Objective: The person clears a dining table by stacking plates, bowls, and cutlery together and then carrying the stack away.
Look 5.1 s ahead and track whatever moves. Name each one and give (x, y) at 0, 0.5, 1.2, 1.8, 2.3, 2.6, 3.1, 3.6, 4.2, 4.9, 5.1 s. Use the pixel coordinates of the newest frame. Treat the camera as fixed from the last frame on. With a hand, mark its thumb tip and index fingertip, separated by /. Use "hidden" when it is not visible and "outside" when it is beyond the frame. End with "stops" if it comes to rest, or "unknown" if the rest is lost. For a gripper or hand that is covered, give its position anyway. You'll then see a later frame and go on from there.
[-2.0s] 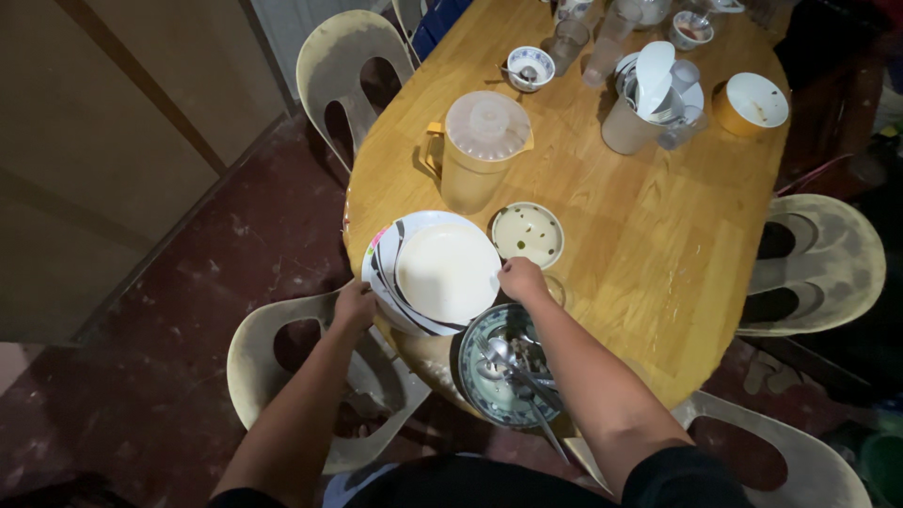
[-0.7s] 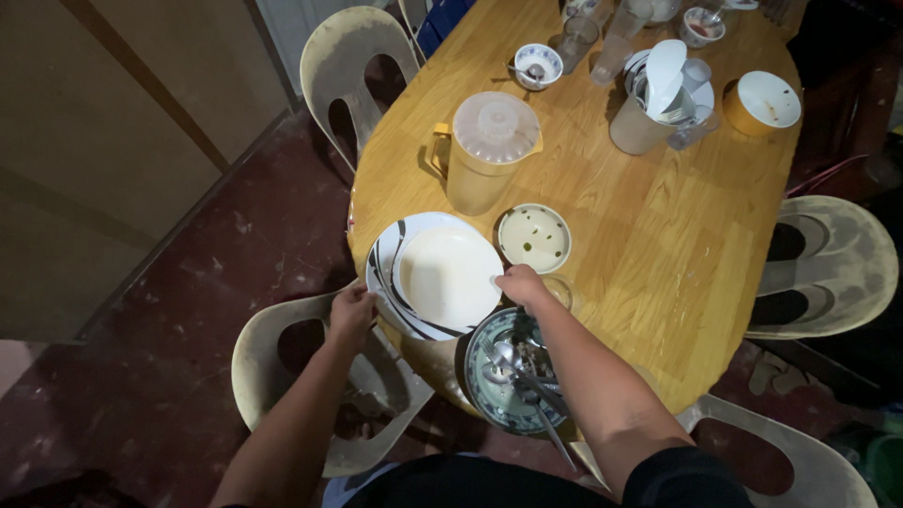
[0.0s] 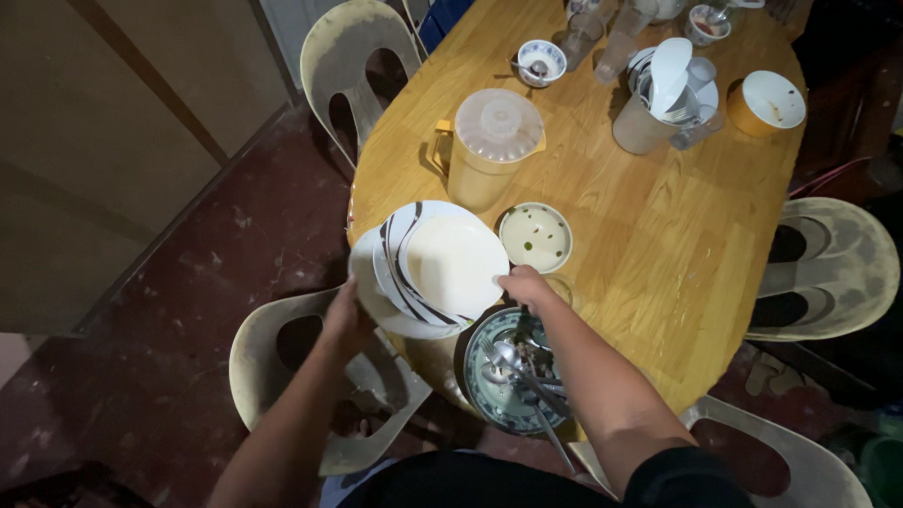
small cream plate: (456, 265) (450, 274) (466, 269) (444, 266) (443, 255) (436, 263) stops
large white plate: (384, 288) (288, 297) (382, 286) (429, 276) (429, 265) (430, 264) (421, 272) stops
stack of black-striped plates: (436, 265) (428, 272) (423, 223) (423, 223) (425, 271) (427, 268) (414, 274) stops
left hand: (352, 276)/(376, 276) (219, 304)/(244, 296) (328, 291)/(347, 290) (384, 305)/(381, 307) (388, 301)/(380, 296) (376, 297)/(373, 294) (387, 301)/(387, 293) (372, 307)/(379, 299) (133, 375)/(150, 367) outside outside
right hand: (495, 278)/(500, 287) (494, 281)/(502, 283) (517, 276)/(518, 277) (495, 273)/(501, 279) (495, 256)/(491, 271) (505, 262)/(503, 274) (520, 265)/(510, 273) (502, 269)/(498, 281) (313, 330)/(320, 349) (120, 310)/(132, 325) (127, 255)/(146, 268)

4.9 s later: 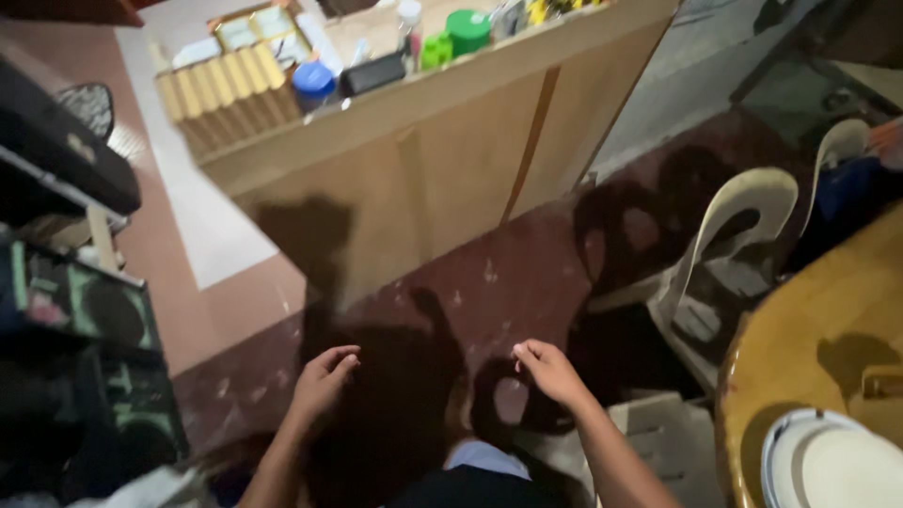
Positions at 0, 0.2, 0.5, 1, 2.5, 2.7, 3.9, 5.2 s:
small blue-and-white bowl: outside outside outside outside outside outside (870, 354) outside
metal spoon and fork: outside outside outside outside outside outside (824, 378) outside
left hand: (354, 356)/(359, 347) (391, 286)/(392, 282) (472, 217)/(466, 228) (627, 177)/(625, 186) outside outside (818, 358)/(823, 386) outside
right hand: (518, 345)/(516, 360) (545, 303)/(544, 317) (605, 251)/(599, 264) (715, 300)/(697, 304) outside outside (787, 420)/(776, 423) outside

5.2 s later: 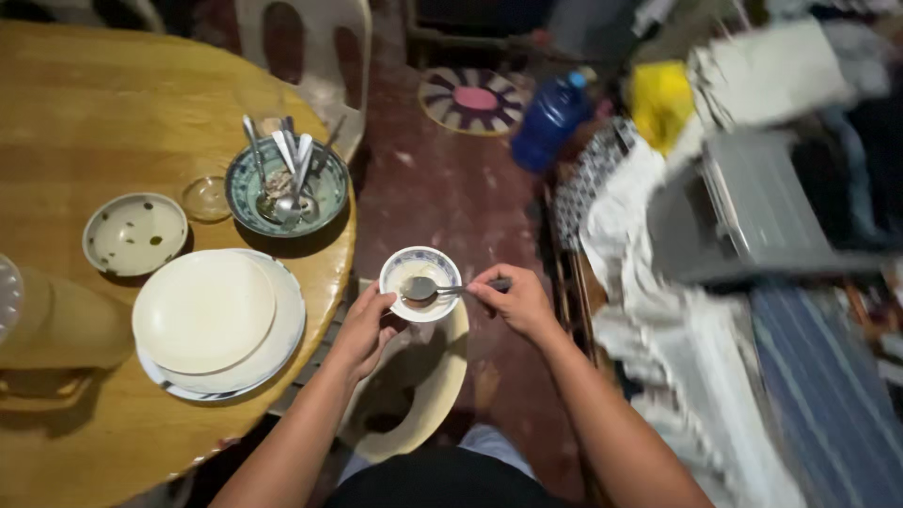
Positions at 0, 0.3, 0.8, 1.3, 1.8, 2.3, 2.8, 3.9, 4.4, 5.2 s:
small blue-and-white bowl: (420, 284) (425, 227) (351, 201) (301, 200) (287, 207) (281, 199) (271, 169) (253, 192) (269, 218) (297, 214)
metal spoon and fork: (447, 289) (461, 223) (389, 175) (322, 167) (310, 156) (313, 167) (312, 166) (299, 168) (290, 157) (287, 184)
left hand: (391, 293)/(398, 273) (397, 249)/(396, 237) (329, 232)/(333, 231) (268, 202)/(277, 225) (265, 196)/(256, 215) (274, 194)/(247, 208) (292, 201)/(252, 181) (268, 219)/(225, 226) (273, 248)/(251, 264) (296, 251)/(289, 257)
right hand: (471, 286)/(476, 286) (483, 217)/(483, 221) (412, 173)/(413, 175) (344, 165)/(342, 163) (345, 149)/(329, 142) (343, 158)/(328, 157) (346, 151)/(331, 150) (322, 144)/(314, 148) (310, 132)/(303, 133) (297, 161)/(291, 166)

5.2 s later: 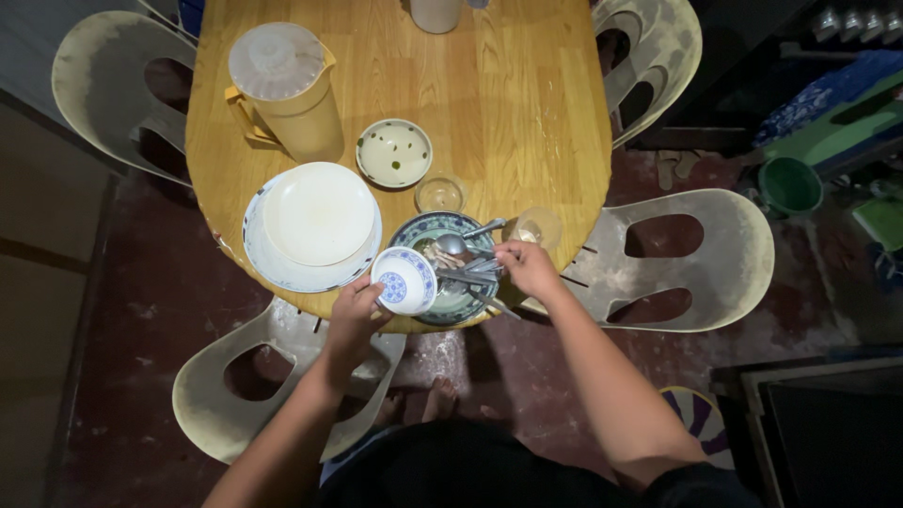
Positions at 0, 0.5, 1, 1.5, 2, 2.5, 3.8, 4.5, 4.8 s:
small blue-and-white bowl: (404, 281) (397, 281) (343, 254) (327, 232) (318, 223) stops
left hand: (380, 285)/(384, 277) (370, 287)/(383, 279) (335, 284)/(330, 274) (315, 256)/(320, 257) (303, 284)/(309, 281) (125, 426)/(148, 406) outside outside outside
right hand: (497, 255)/(493, 251) (503, 268)/(511, 253) (433, 308)/(432, 303) (416, 300)/(414, 299) (403, 298)/(399, 295) (285, 347)/(286, 345) (65, 162)/(75, 162) (178, 44)/(189, 49) outside

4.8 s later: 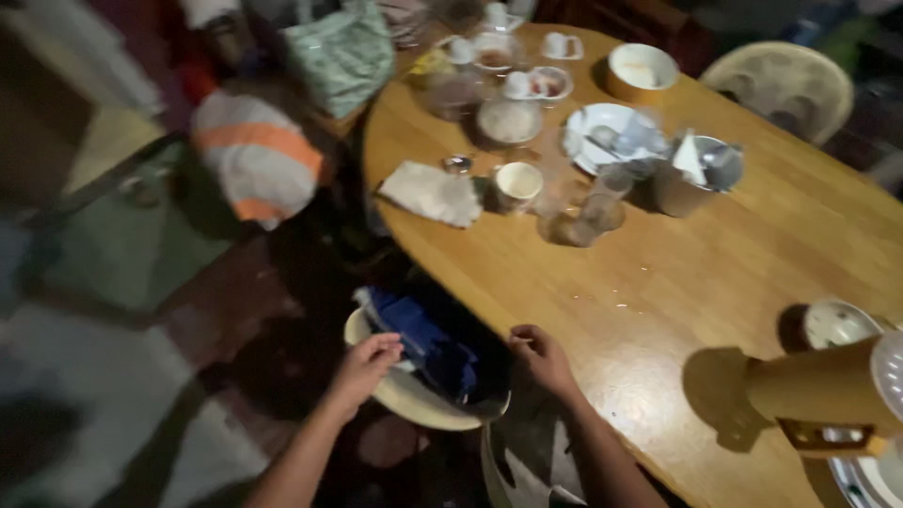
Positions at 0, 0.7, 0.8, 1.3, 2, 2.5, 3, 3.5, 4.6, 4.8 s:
smoky glass mug: (594, 217) (594, 217) (594, 217) (594, 217) (595, 280) (584, 324) (644, 415) outside outside outside
left hand: (398, 349)/(401, 339) (454, 278)/(464, 274) (467, 280)/(477, 275) (557, 280)/(570, 253) (579, 309)/(586, 259) (573, 352)/(575, 296) (622, 442)/(632, 376) outside outside outside
right hand: (515, 340)/(513, 334) (512, 312)/(520, 311) (517, 312)/(525, 311) (585, 293)/(608, 292) (583, 305)/(611, 291) (611, 344)/(607, 348) (750, 480)/(741, 479) outside outside outside

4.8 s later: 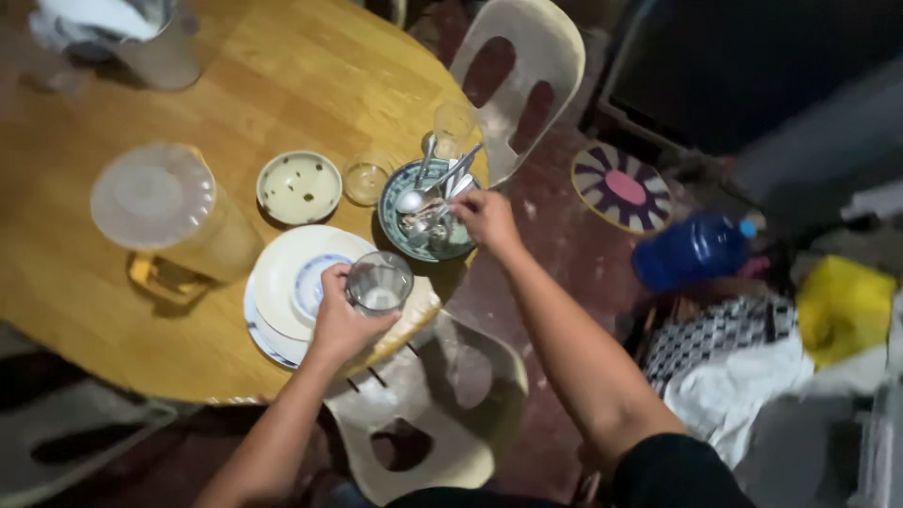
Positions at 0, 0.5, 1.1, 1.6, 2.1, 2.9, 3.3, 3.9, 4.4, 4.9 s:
smoky glass mug: (378, 284) (411, 276) (409, 254) (422, 226) (409, 203) (453, 187) (459, 178) (444, 202) (406, 270) (393, 323)
left hand: (397, 316)/(349, 272) (429, 297)/(368, 269) (418, 278)/(367, 249) (427, 260)/(383, 227) (427, 225)/(372, 210) (406, 230)/(408, 230) (410, 231)/(406, 227) (430, 241)/(408, 218) (402, 303)/(374, 278) (367, 371)/(362, 371)
right hand: (455, 211)/(455, 204) (451, 231)/(449, 234) (425, 226)/(419, 228) (417, 232)/(412, 235) (429, 238)/(395, 199) (466, 220)/(441, 178) (460, 215)/(442, 169) (447, 234)/(429, 186) (415, 299)/(387, 250) (403, 351)/(376, 299)

